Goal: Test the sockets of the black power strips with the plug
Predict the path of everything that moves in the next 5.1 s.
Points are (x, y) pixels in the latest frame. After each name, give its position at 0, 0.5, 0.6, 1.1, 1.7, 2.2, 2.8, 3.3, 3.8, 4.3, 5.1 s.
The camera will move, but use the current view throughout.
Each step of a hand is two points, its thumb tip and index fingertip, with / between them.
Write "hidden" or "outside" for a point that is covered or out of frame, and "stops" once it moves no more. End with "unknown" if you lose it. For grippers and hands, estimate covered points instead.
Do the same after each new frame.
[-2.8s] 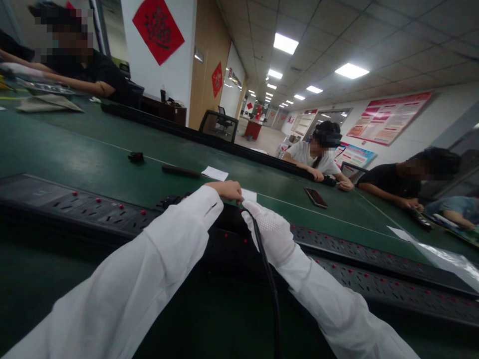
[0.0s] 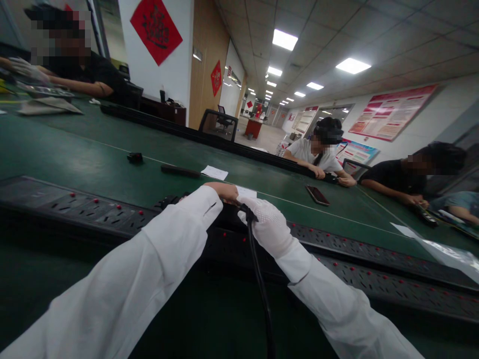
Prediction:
black plug with cable: (249, 212) (248, 213) (248, 213) (250, 213) (298, 233) (474, 358) outside outside outside outside hidden
long black power strip: (226, 251) (226, 251) (226, 251) (226, 251) (226, 251) (226, 251) (226, 251) (226, 251) (233, 232) (224, 245) hidden
left hand: (239, 205)/(235, 206) (236, 201)/(235, 203) (237, 201)/(235, 204) (238, 202)/(233, 205) (255, 207)/(245, 210) (274, 236)/(271, 222) (288, 241)/(286, 218) (335, 257)/(315, 232) (379, 331)/(337, 272) outside/(305, 285) unknown
right hand: (243, 213)/(240, 198) (244, 213)/(240, 198) (244, 213)/(240, 198) (245, 213)/(241, 198) (301, 237)/(297, 217) outside outside outside outside unknown

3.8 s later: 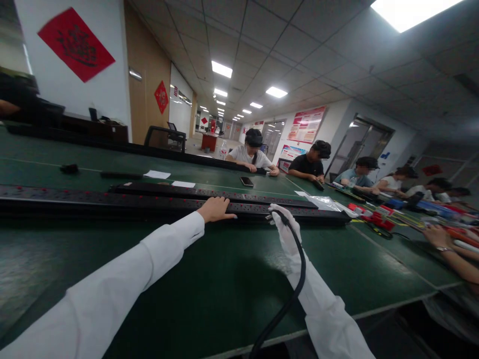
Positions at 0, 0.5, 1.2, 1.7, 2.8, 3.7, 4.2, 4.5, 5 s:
black plug with cable: (274, 214) (285, 216) (287, 219) (275, 222) (259, 217) (257, 220) (256, 219) (254, 216) (251, 221)
long black power strip: (171, 206) (164, 215) hidden hidden (106, 228) (106, 228) (105, 229) (103, 229) (100, 227)
left hand: (237, 217)/(228, 204) (209, 224)/(204, 209) unknown
right hand: (276, 215)/(275, 205) (284, 216)/(283, 207) (286, 219)/(286, 209) (275, 219)/(276, 210) (259, 215)/(260, 210) (259, 217)/(257, 212) (258, 217)/(257, 209) (257, 218)/(256, 204) (254, 224)/(251, 211)

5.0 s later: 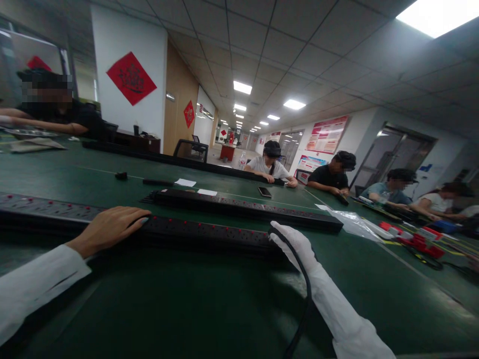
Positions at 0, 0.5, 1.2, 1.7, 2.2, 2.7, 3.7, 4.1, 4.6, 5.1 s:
black plug with cable: (274, 232) (274, 233) (274, 232) (271, 235) (273, 240) (274, 236) (274, 237) (268, 239) (242, 240) (232, 233)
long black power strip: (140, 226) (139, 226) (139, 226) (141, 226) (137, 227) (135, 224) (128, 226) (133, 227) (116, 227) (113, 224)
left hand: (145, 221)/(150, 213) (145, 221)/(150, 213) (155, 224)/(159, 213) (163, 227)/(166, 215) (163, 228)/(167, 215) (162, 227)/(167, 215) (181, 232)/(184, 215) (211, 242)/(211, 224) (181, 234)/(184, 223) (218, 235)/(217, 226)
right hand: (277, 236)/(274, 223) (276, 236)/(273, 224) (275, 236)/(272, 223) (272, 239)/(269, 227) (271, 240)/(269, 228) (269, 237)/(268, 227) (265, 234)/(273, 237) (258, 235)/(267, 239) (235, 234)/(244, 240) (225, 228)/(234, 233)

